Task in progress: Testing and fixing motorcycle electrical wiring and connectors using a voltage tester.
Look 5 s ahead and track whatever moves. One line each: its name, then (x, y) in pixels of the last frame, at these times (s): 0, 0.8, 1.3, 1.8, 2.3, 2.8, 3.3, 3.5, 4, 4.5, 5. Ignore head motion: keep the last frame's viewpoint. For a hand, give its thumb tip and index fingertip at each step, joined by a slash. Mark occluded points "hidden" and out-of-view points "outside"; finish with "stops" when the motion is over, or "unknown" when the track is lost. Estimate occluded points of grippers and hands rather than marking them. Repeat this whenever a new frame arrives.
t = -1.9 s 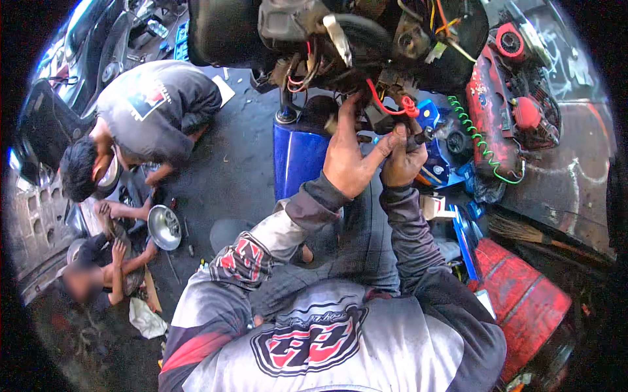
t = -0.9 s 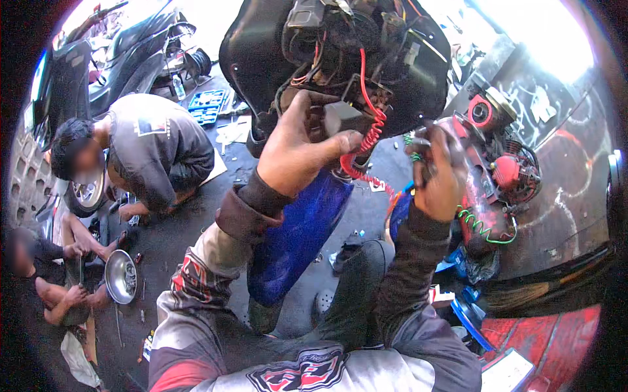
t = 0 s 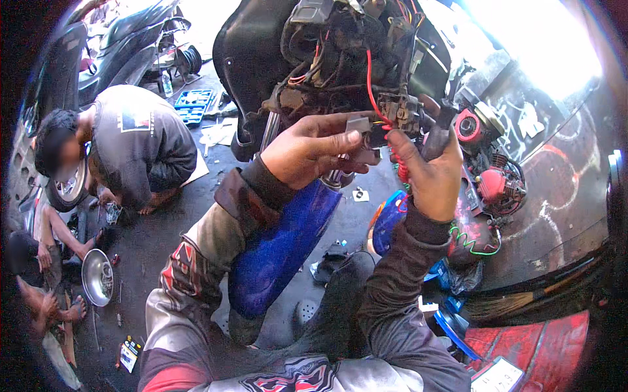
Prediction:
voltage tester with red coiled cord: (440, 129) (474, 108) (445, 125) (480, 135) (462, 133) (491, 127) (508, 114) stops
black plastic switch housing: (361, 137) (358, 126) (346, 122) (355, 128) (357, 130) (372, 139) (416, 157) stops
left hand: (359, 134)/(370, 120) (331, 97)/(370, 99) (332, 120)/(362, 99) (345, 134)/(359, 101) (345, 136)/(359, 105) (357, 148)/(378, 115) (410, 185)/(412, 134) (424, 190)/(412, 133) (419, 171)/(426, 143) (403, 162)/(424, 146) (421, 181)/(418, 136)
right hand: (392, 133)/(421, 103) (412, 102)/(437, 75) (372, 150)/(425, 80) (398, 144)/(444, 95) (419, 141)/(441, 105) (434, 122)/(451, 106) (460, 124)/(469, 117) (457, 122)/(471, 113) (451, 128)/(465, 117) (460, 129)/(470, 120) (452, 137)/(464, 115)

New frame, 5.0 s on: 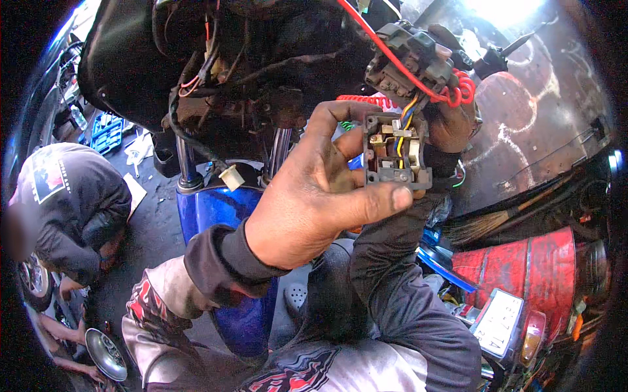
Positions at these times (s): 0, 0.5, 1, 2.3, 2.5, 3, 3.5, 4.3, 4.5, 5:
voltage tester with red coiled cord: (490, 63) (473, 57) (467, 53) (471, 59) (470, 57) (437, 78) (419, 93) hidden hidden hidden
black plastic switch housing: (396, 150) (394, 151) (383, 147) (373, 145) (373, 145) (342, 144) (304, 130) (293, 159) (289, 167) hidden
left hand: (410, 194)/(383, 110) (415, 205)/(373, 112) (410, 194)/(367, 107) (368, 170)/(377, 121) (373, 169)/(374, 116) (358, 171)/(346, 117) (303, 149)/(305, 128) (324, 181)/(302, 150) (324, 190)/(308, 156) unknown
right hand: (413, 92)/(430, 66) (422, 97)/(430, 50) (423, 92)/(423, 42) (428, 83)/(423, 42) (426, 84)/(416, 39) (389, 126)/(401, 55) (406, 101)/(398, 74) (288, 211)/(283, 222) (295, 194)/(295, 202) outside

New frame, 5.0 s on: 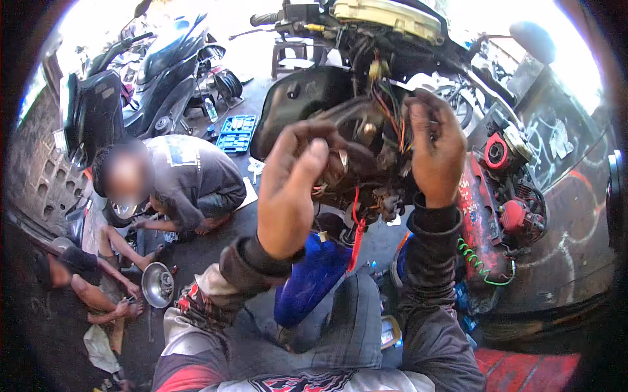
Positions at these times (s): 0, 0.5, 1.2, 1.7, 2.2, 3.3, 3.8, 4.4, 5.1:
white connector with colored wires: (375, 70) (378, 86) (381, 99) (379, 96) (382, 95) (450, 176) (446, 216) (407, 232) (396, 211)
left hand: (323, 146)/(333, 131) (356, 74)/(351, 85) (368, 88)/(368, 87) (370, 88)/(368, 82) (373, 93)/(370, 83) (388, 93)/(393, 95) (405, 214)/(403, 230) (411, 221)/(405, 226) (386, 233)/(382, 217)
right hand: (420, 109)/(421, 99) (373, 98)/(390, 105) (373, 97)/(389, 97) (363, 104)/(384, 95) (366, 108)/(388, 98) (433, 185)/(452, 180) (444, 219)/(445, 220) (417, 244)/(390, 252) (415, 200)/(408, 205)

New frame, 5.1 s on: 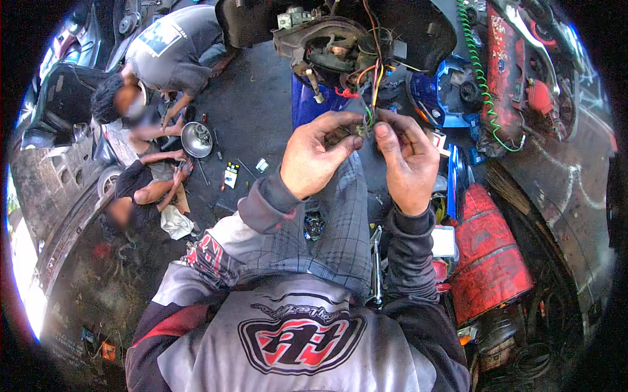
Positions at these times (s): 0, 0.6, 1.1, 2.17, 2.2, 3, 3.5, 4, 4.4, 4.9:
white connector with colored wires: (365, 130) (374, 129) (371, 129) (368, 134) (368, 135) (370, 138) (376, 145) (384, 148) (386, 149) (391, 144)
left hand: (355, 144)/(358, 120) (378, 134)/(372, 111) (374, 130)/(373, 127) (374, 134)/(374, 130) (374, 134)/(374, 130) (354, 124)/(362, 107) (356, 144)/(357, 135) (364, 150)/(364, 137) (367, 138)/(360, 119) (377, 144)/(383, 132)
right hand: (381, 127)/(381, 118) (385, 130)/(384, 126) (387, 129)/(390, 126) (397, 143)/(405, 130) (397, 142)/(405, 128) (400, 135)/(393, 134) (388, 142)/(391, 131) (389, 152)/(382, 143) (390, 154)/(388, 143) (385, 156)/(414, 133)

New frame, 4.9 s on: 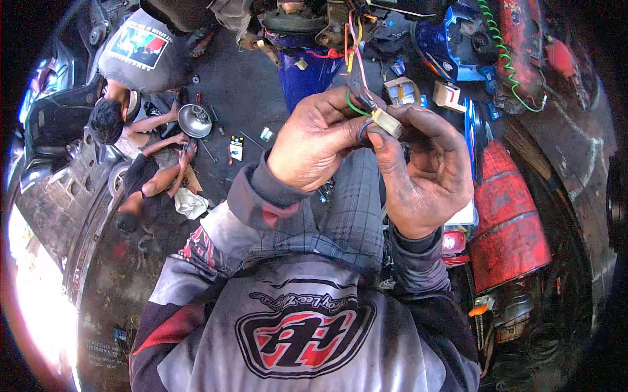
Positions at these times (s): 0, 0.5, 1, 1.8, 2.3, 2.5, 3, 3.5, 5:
white connector with colored wires: (387, 122) (376, 116) (378, 116) (392, 118) (389, 122) (413, 111) (404, 111) (401, 110) (414, 112)
left hand: (367, 124)/(376, 103) (369, 122)/(382, 104) (373, 123)/(384, 106) (388, 121)/(402, 109) (367, 115)/(378, 101) (377, 113)/(381, 100) (384, 134)/(377, 109) (377, 115)/(381, 101) (374, 133)/(365, 121)
right hand: (378, 141)/(417, 107) (372, 129)/(437, 82) (373, 128)/(430, 77) (392, 129)/(444, 74) (388, 132)/(422, 87) (415, 119)/(425, 87) (413, 116)/(410, 95) (421, 112)/(411, 96) (432, 114)/(420, 102)

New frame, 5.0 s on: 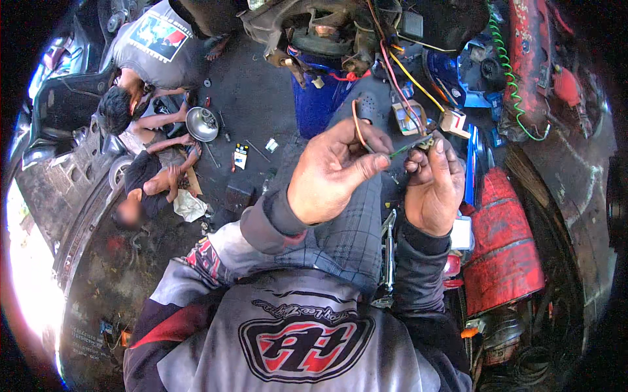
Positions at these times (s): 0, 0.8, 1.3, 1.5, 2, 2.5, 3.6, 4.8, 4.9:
white connector with colored wires: (426, 142) (410, 152) (351, 150) (341, 150) (341, 147) (352, 146) (382, 149) (400, 145) (398, 144)
left hand: (388, 160)/(380, 148) (350, 106)/(371, 111) (342, 122)/(363, 116) (340, 119)/(354, 119) (355, 105)/(361, 111) (365, 92)/(375, 89) (390, 69)/(395, 74) (391, 68)/(397, 77) (386, 62)/(396, 75)
right hand: (442, 144)/(431, 132) (436, 98)/(426, 85) (392, 60)/(378, 59) (394, 57)/(378, 56) (399, 60)/(385, 61) (405, 68)/(411, 60) (410, 83)/(417, 73) (418, 91)/(421, 77) (418, 89)/(420, 74)

